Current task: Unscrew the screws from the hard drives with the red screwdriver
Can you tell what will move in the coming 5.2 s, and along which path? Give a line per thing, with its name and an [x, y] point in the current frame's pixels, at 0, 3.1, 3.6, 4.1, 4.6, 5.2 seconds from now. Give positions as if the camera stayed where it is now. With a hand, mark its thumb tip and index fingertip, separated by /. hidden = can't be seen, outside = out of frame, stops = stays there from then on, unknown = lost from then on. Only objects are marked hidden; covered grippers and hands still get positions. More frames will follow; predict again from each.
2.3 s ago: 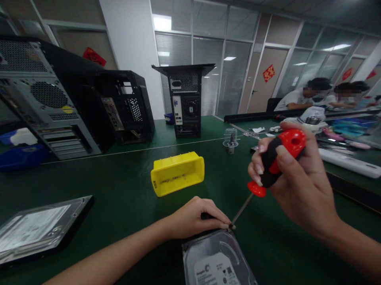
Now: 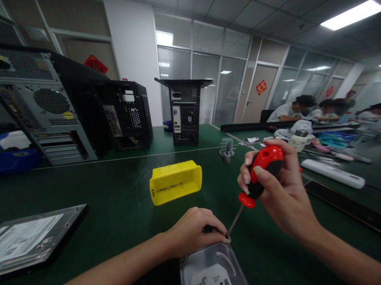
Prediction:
red and black screwdriver: [254, 187] [247, 188] [248, 188] [246, 186] stops
left hand: [230, 244]/[232, 243] [229, 240]/[225, 239] [229, 246]/[230, 242] [227, 236]/[231, 240] [225, 240]/[232, 241] [225, 240]/[231, 240]
right hand: [254, 170]/[264, 144] [251, 168]/[243, 142] [259, 164]/[252, 133] [254, 163]/[248, 135] [251, 167]/[247, 137] [251, 166]/[247, 136]

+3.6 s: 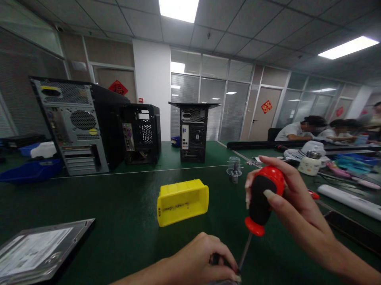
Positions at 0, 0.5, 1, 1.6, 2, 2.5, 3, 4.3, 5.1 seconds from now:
silver Seagate hard drive: [219, 283] [219, 283] [219, 283] [219, 283] [219, 283] [219, 283] [219, 283] [219, 283] outside
left hand: [240, 284]/[242, 279] [238, 270]/[243, 276] [236, 276]/[244, 278] [236, 276]/[243, 276] [234, 275]/[242, 277] outside/[243, 279] outside/[244, 283] outside/[243, 273] outside/[254, 264]
right hand: [267, 190]/[259, 160] [263, 190]/[255, 161] [260, 193]/[254, 164] [260, 192]/[254, 163] [261, 194]/[254, 165] [254, 200]/[255, 167] [252, 198]/[250, 167] [260, 195]/[249, 170] [259, 194]/[253, 174]

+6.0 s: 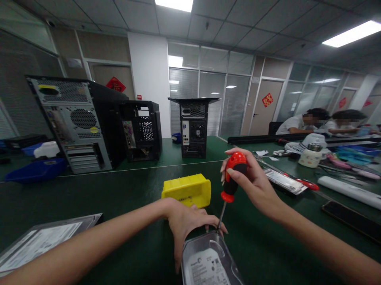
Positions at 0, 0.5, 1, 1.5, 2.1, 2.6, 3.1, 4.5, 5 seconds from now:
red and black screwdriver: [229, 188] [218, 177] [219, 178] [219, 180] [217, 180] [218, 179] [217, 180] [276, 138] [269, 138]
silver Seagate hard drive: [209, 268] [204, 259] stops
left hand: [178, 272]/[228, 233] [174, 249]/[217, 209] [219, 253]/[227, 212] [218, 240]/[225, 221] [219, 234]/[225, 223] [219, 234]/[224, 223] [219, 233]/[225, 223] [177, 204]/[180, 166] [178, 202]/[182, 181]
right hand: [228, 171]/[227, 154] [213, 162]/[213, 150] [219, 168]/[212, 159] [218, 171]/[213, 163] [212, 166]/[204, 162] [200, 162]/[220, 167] [210, 152]/[213, 165] [286, 94]/[274, 102] [276, 94]/[266, 103]

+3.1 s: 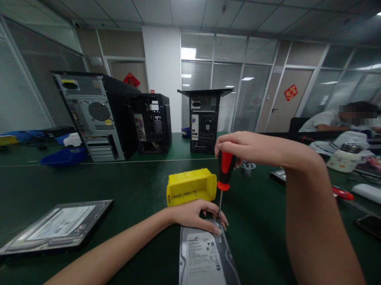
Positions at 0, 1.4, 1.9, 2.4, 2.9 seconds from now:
red and black screwdriver: [224, 179] [302, 132] [292, 133] [291, 134] [286, 134]
left hand: [223, 235]/[230, 226] [180, 199]/[186, 161] [181, 198]/[187, 176] [183, 194]/[186, 174] [199, 188]/[197, 186]
right hand: [216, 147]/[220, 161] [324, 74]/[304, 86] [308, 75]/[292, 87] [302, 75]/[287, 88] [294, 75]/[280, 89]

